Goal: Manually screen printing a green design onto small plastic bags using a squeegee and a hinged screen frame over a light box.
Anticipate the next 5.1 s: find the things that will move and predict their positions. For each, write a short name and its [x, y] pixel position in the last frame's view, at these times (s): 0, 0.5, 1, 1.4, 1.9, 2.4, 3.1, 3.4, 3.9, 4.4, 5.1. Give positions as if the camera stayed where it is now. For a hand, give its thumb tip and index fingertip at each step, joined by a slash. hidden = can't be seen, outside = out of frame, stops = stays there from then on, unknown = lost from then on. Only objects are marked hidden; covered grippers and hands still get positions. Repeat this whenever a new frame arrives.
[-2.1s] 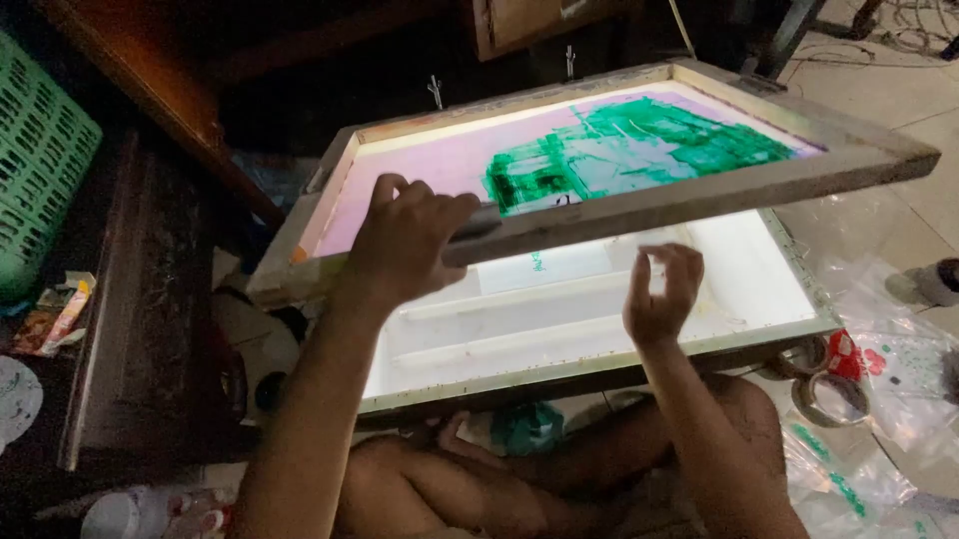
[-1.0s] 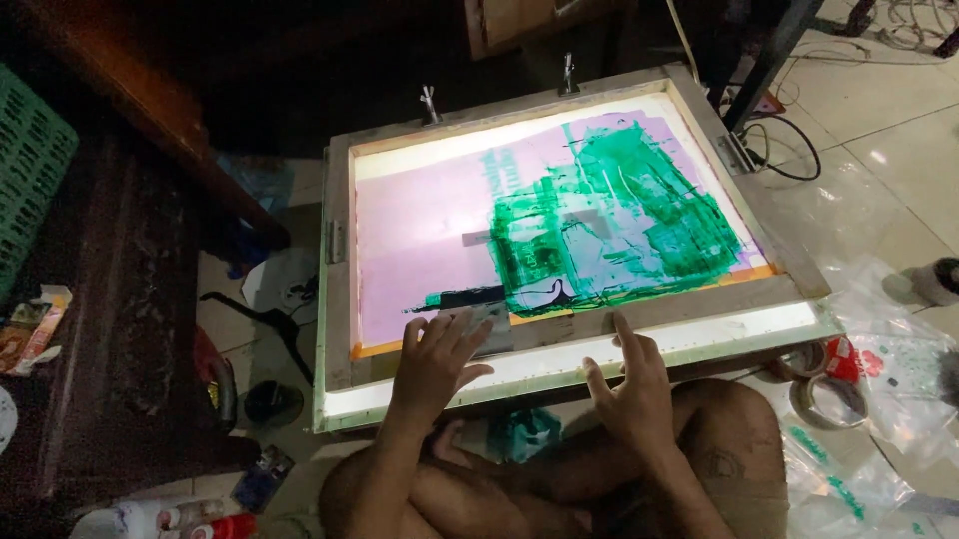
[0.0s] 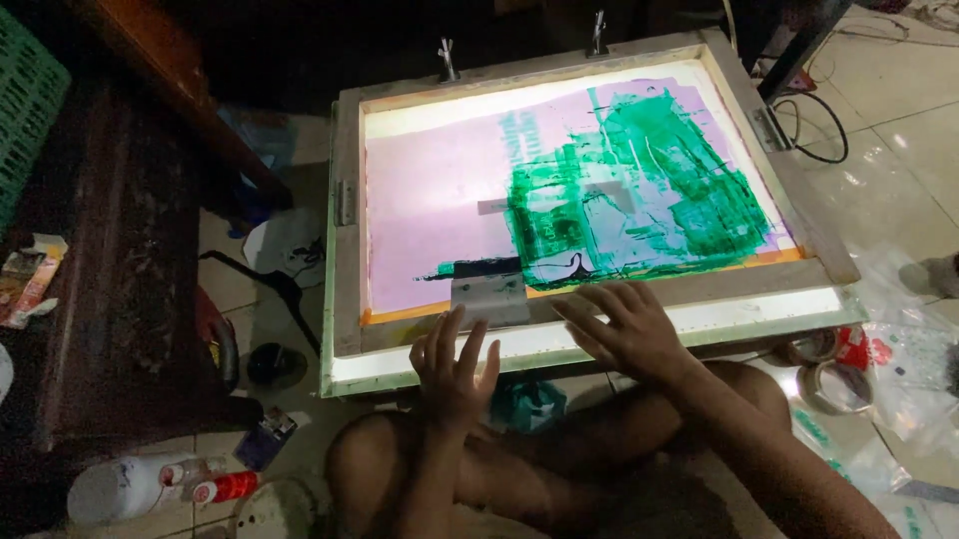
wooden screen printing frame: [569, 192] [569, 192] [569, 192] [569, 192] [569, 192] [569, 192] [587, 190] [576, 170] [592, 169] stops
small metal squeegee: [489, 292] [482, 293] [520, 272] [665, 255] [676, 263] [677, 263] [729, 186] [743, 127] [754, 133] [752, 148] [743, 145]
left hand: [498, 338]/[486, 317] [446, 357]/[422, 340] [507, 372]/[507, 376] [501, 371]/[494, 361] [506, 372]/[499, 358] [504, 372]/[496, 358] [511, 398]/[505, 383] [521, 377]/[511, 353] [527, 294]/[507, 265] stops
right hand: [570, 325]/[558, 305] [490, 330]/[472, 301] [538, 272]/[529, 256] [697, 271]/[690, 249] [695, 318]/[668, 266] [668, 311]/[658, 288] [729, 220]/[749, 169] [755, 197]/[760, 122] [769, 199]/[771, 128] [760, 198]/[763, 132] [753, 195]/[758, 136]

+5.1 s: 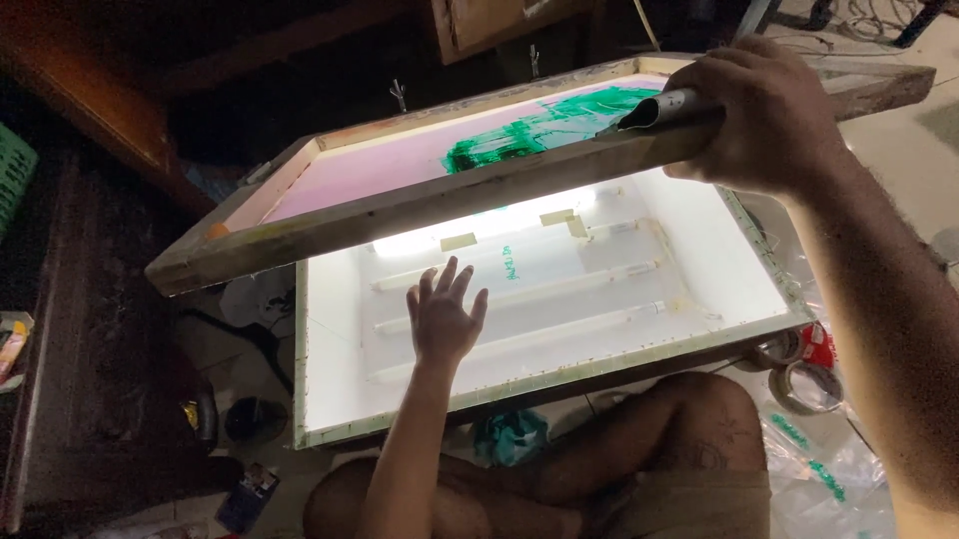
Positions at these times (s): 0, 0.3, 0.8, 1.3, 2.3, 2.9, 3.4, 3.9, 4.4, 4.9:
small metal squeegee: [665, 109] [665, 112] [661, 116] [670, 114] [661, 132] [660, 136] [660, 135] [665, 138] stops
left hand: [483, 295]/[467, 269] [483, 295]/[467, 270] [483, 293]/[467, 267] [521, 281]/[503, 250] [590, 268]/[563, 241] [590, 268]/[561, 242] [591, 270]/[561, 240] [496, 277]/[474, 251] [476, 276]/[444, 247] [477, 276]/[443, 246]
right hand: [684, 156]/[672, 92] [680, 156]/[667, 90] [679, 163]/[666, 93] [685, 161]/[674, 92] [671, 173]/[664, 112] [670, 172]/[661, 114] [665, 171]/[662, 114] [681, 171]/[672, 115] [678, 184]/[671, 127] [676, 187]/[666, 127]

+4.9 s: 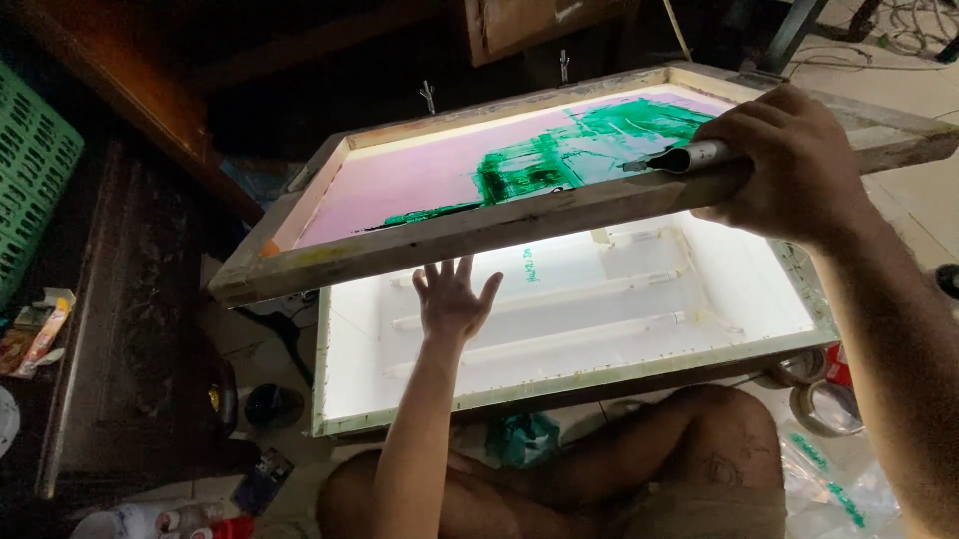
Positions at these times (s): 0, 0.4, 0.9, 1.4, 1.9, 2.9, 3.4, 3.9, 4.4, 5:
wooden screen printing frame: [554, 162] [554, 162] [553, 163] [554, 164] [553, 164] [552, 164] [559, 173] [530, 164] [525, 157] [510, 160]
small metal squeegee: [694, 156] [692, 157] [692, 159] [692, 160] [692, 159] [689, 160] [696, 174] [637, 204] [630, 207] [628, 211]
left hand: [499, 281]/[466, 250] [499, 280]/[465, 250] [499, 280]/[468, 251] [501, 282]/[467, 245] [501, 282]/[470, 249] [507, 291]/[489, 276] [457, 283]/[456, 280] [523, 359]/[511, 347] [481, 272]/[483, 261] [478, 275]/[494, 259]
right hand: [705, 199]/[696, 139] [703, 199]/[697, 139] [697, 198]/[692, 140] [701, 194]/[695, 140] [701, 199]/[694, 139] [697, 197]/[689, 140] [705, 212]/[699, 156] [652, 245]/[646, 199] [652, 257]/[629, 202] [658, 211]/[691, 212]

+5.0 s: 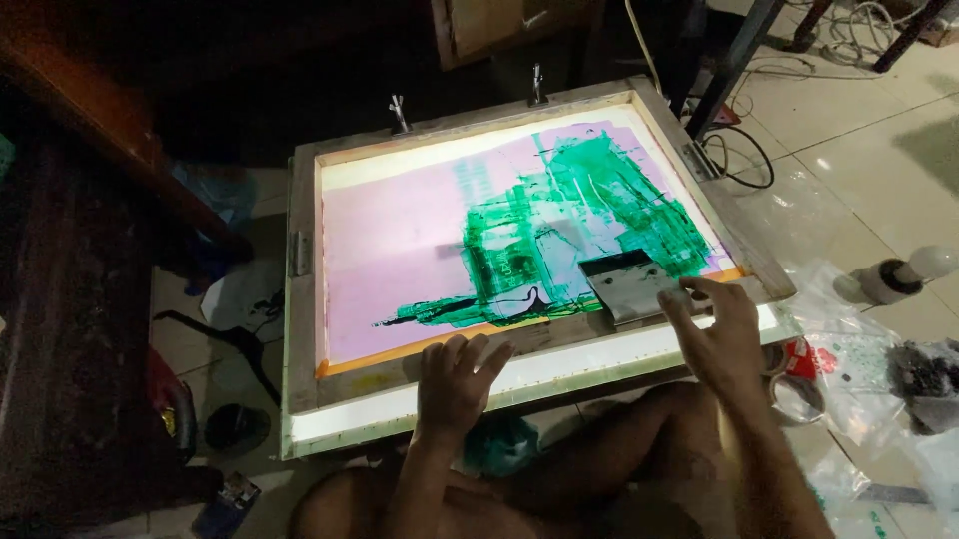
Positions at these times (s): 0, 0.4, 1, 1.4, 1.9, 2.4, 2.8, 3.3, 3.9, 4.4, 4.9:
small metal squeegee: [629, 286] [639, 285] [550, 282] [546, 313] [468, 289] [513, 287] [544, 304] [525, 221] [503, 236] [531, 307] [504, 208]
right hand: [659, 294]/[684, 286] [635, 296]/[680, 298] [560, 291]/[546, 263] [564, 303]/[549, 310] [490, 286]/[475, 284] [537, 286]/[521, 281] [558, 297]/[547, 297] [558, 213]/[548, 218] [526, 223]/[523, 233] [547, 296]/[542, 301] [526, 202]/[523, 208]

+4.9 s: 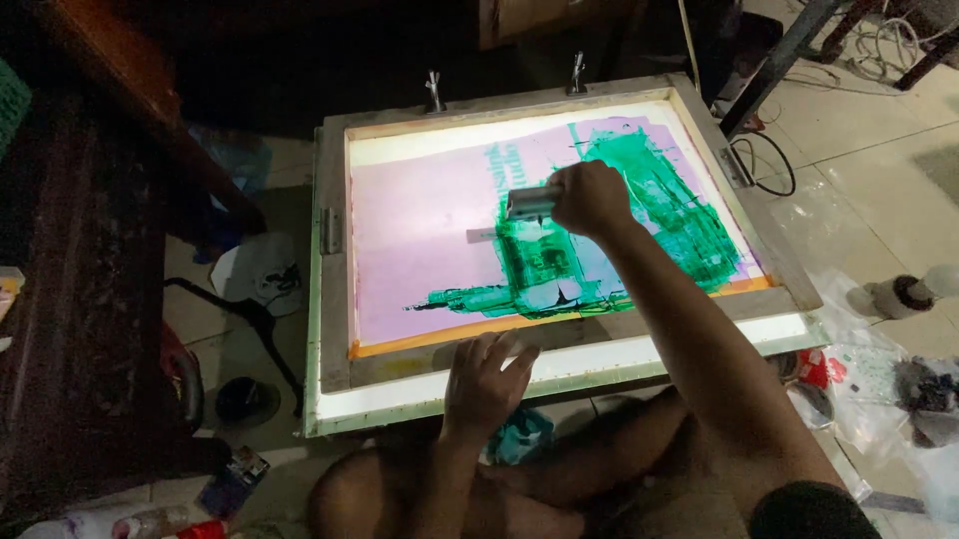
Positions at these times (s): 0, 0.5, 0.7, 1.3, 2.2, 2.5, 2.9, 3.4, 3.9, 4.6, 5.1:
wooden screen printing frame: [550, 222] [550, 222] [550, 222] [550, 222] [560, 233] [567, 236] [577, 230] [575, 233] [564, 234] [561, 235] [561, 245]
small metal squeegee: [539, 202] [542, 251] [551, 287] [558, 328] [564, 327] [582, 319] [594, 297] [595, 301] [593, 306] [586, 309] [587, 318]
small clear plastic bag with green print: hidden hidden hidden hidden hidden hidden hidden [568, 330] [598, 374] [597, 364] [603, 406]
left hand: [531, 355]/[536, 349] [528, 355]/[537, 349] [526, 358]/[535, 354] [535, 376]/[519, 356] [542, 365]/[571, 323] [544, 349]/[596, 302] [550, 330]/[611, 281] [552, 335]/[605, 289] [547, 338]/[604, 290] [543, 338]/[599, 290] [545, 339]/[597, 306]
right hand: [563, 199]/[558, 204] [566, 243]/[557, 248] [576, 282]/[568, 280] [580, 336]/[566, 315] [629, 360]/[641, 366] [635, 348]/[665, 362] [642, 338]/[662, 363] [606, 320]/[614, 328] [613, 425]/[633, 433] [627, 389]/[640, 388] [624, 439]/[649, 422]

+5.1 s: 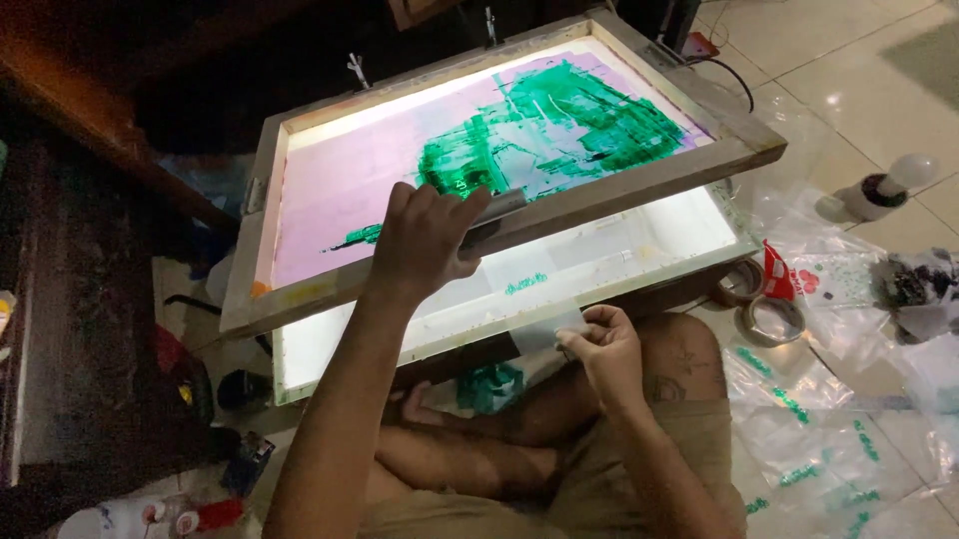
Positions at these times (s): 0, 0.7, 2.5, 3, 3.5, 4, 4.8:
wooden screen printing frame: [487, 168] [471, 173] hidden hidden [534, 150] [454, 173] [440, 162]
small metal squeegee: [491, 211] [471, 234] hidden hidden [467, 224] [474, 235] [465, 238]
small clear plastic bag with green print: [536, 307] [642, 362] outside outside outside outside [483, 363]
left hand: [463, 244]/[489, 190] [459, 265]/[467, 216] unknown
right hand: [559, 334]/[584, 316] [698, 397]/[696, 384] outside outside outside outside [523, 389]/[512, 371]

